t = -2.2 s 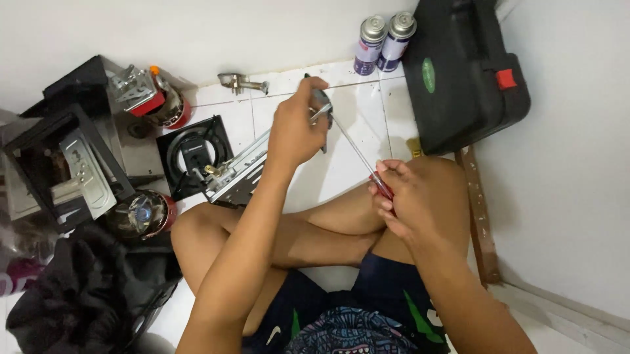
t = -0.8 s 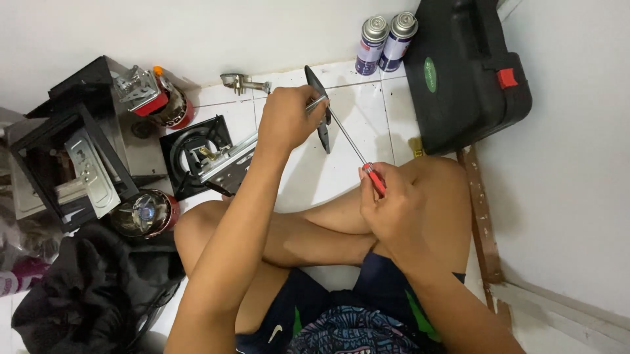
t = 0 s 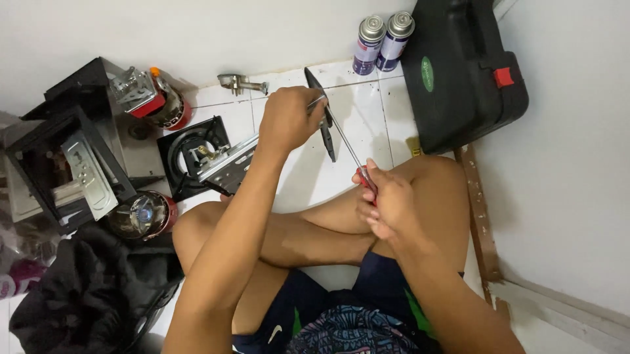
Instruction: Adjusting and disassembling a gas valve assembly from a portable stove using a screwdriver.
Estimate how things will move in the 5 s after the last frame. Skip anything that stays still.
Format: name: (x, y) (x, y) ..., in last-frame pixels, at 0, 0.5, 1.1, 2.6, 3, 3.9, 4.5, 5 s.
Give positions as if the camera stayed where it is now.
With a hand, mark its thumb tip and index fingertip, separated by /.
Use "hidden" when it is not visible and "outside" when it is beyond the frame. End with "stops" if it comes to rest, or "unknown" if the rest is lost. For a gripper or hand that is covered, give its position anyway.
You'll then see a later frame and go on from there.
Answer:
left hand: (320, 100)/(319, 96) (319, 100)/(319, 98) (315, 102)/(319, 98) (314, 103)/(320, 100) (314, 103)/(319, 99) (315, 103)/(321, 107) stops
right hand: (372, 160)/(355, 179) (361, 182)/(373, 166) (371, 170)/(377, 176) (378, 168)/(374, 169) (384, 161)/(379, 158) (363, 172)/(376, 169) (380, 164)/(378, 160) (372, 180)/(385, 176)

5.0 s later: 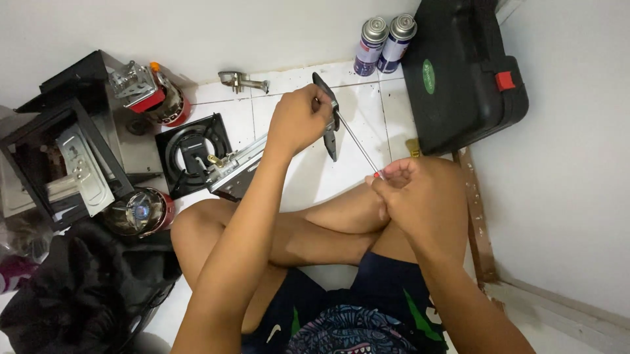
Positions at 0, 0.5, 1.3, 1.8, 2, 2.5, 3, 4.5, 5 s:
red-handled screwdriver: (367, 157) (366, 155) (367, 168) (344, 236) (347, 234) (341, 233) stops
metal stove frame with black side panels: (259, 152) (257, 152) (259, 153) (256, 151) (318, 137) (304, 129) (292, 128) (304, 128) (304, 128)
left hand: (322, 105)/(326, 107) (321, 103)/(326, 106) (333, 114)/(327, 111) (336, 115)/(331, 107) (324, 115)/(322, 108) (276, 120)/(283, 125) (266, 131)/(270, 129) (280, 142)/(281, 137) (281, 143)/(282, 138)
right hand: (376, 181)/(389, 177) (372, 173)/(386, 172) (381, 171)/(385, 168) (347, 242)/(350, 234) (350, 221)/(364, 210) (337, 155)/(364, 105) (323, 132)/(310, 89) stops

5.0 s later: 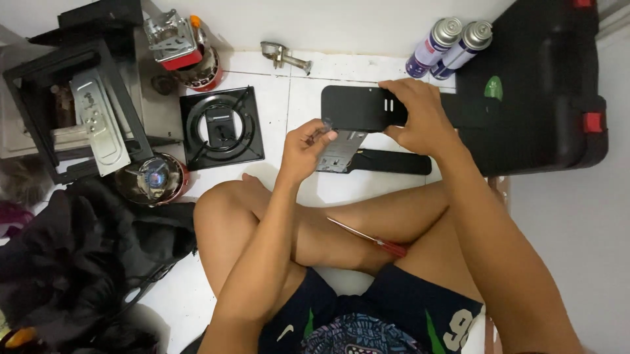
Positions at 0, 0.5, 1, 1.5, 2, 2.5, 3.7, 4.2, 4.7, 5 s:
red-handled screwdriver: (367, 236) (367, 236) (368, 237) (368, 239) (387, 185) (377, 176) (365, 182) (364, 178) stops
metal stove frame with black side panels: (362, 124) (365, 126) (370, 130) (376, 127) (375, 129) (367, 128) (363, 117) (356, 111) stops
left hand: (332, 135)/(334, 130) (331, 133)/(334, 132) (329, 131)/(336, 133) (330, 135)/(334, 135) (335, 137)/(337, 136) (342, 142)/(340, 132) (339, 140)/(336, 136) stops
right hand: (384, 131)/(380, 86) (385, 134)/(389, 84) (383, 248)/(394, 229) (385, 246)/(385, 243) (387, 219)/(393, 203) (376, 211)/(378, 192) (369, 212)/(364, 211) (368, 207)/(361, 205) stops

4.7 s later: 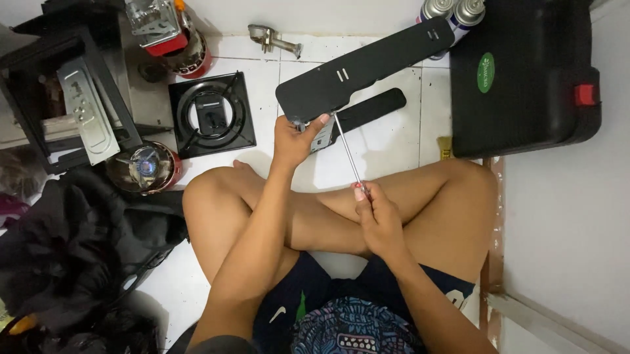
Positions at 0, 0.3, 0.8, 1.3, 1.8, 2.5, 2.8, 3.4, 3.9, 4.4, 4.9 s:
red-handled screwdriver: (352, 162) (354, 162) (370, 164) (369, 165) (369, 163) (358, 184) (353, 189) (350, 188) (370, 160) (354, 164) (352, 164)
metal stove frame with black side panels: (343, 92) (344, 92) (348, 93) (346, 93) (345, 93) (355, 100) (357, 110) (355, 124) (338, 81) stops
left hand: (324, 119)/(320, 111) (324, 120)/(321, 110) (331, 123)/(326, 114) (330, 123)/(327, 112) (330, 125)/(327, 114) (335, 138)/(328, 117) (319, 152)/(318, 127) (299, 150)/(295, 138) (316, 119)/(314, 116) stops
right hand: (359, 193)/(351, 191) (360, 192)/(354, 188) (371, 187)/(385, 182) (389, 169)/(370, 188) (385, 176)/(374, 186) (365, 207)/(362, 208) (357, 211)/(356, 210) (353, 209)/(357, 205) (373, 182)/(372, 181) (357, 188)/(358, 185) (357, 187)/(352, 189)

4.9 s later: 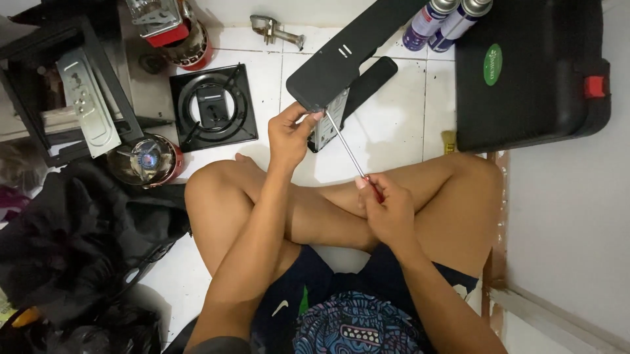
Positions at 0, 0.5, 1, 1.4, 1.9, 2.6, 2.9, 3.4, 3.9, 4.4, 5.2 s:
red-handled screwdriver: (355, 161) (359, 159) (366, 161) (369, 161) (368, 163) stops
metal stove frame with black side panels: (341, 75) (342, 75) (347, 78) stops
left hand: (318, 113)/(319, 109) (319, 115)/(320, 107) (320, 121)/(321, 112) (322, 122)/(322, 107) (320, 127)/(323, 110) stops
right hand: (361, 185)/(356, 186) (356, 184)/(377, 173) (383, 168)/(380, 193) (373, 177)/(387, 177) (383, 171)/(380, 185) (370, 184)/(380, 182) (385, 173)/(379, 187) (369, 186)/(384, 180) (384, 174)/(380, 180) (373, 191)/(384, 181) (373, 185)/(382, 176)

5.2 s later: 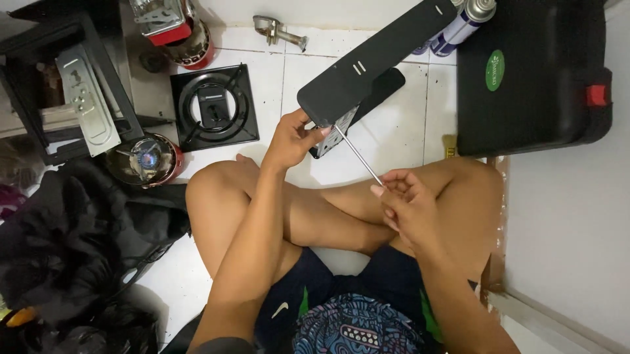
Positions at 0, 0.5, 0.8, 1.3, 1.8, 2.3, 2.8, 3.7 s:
right hand: (376, 189)/(385, 179) (392, 175)/(379, 184) (382, 177)/(380, 188) (388, 178)/(382, 192) (375, 180)/(389, 182) (371, 180)/(387, 179) (372, 179)/(389, 180) (374, 177)/(387, 168)

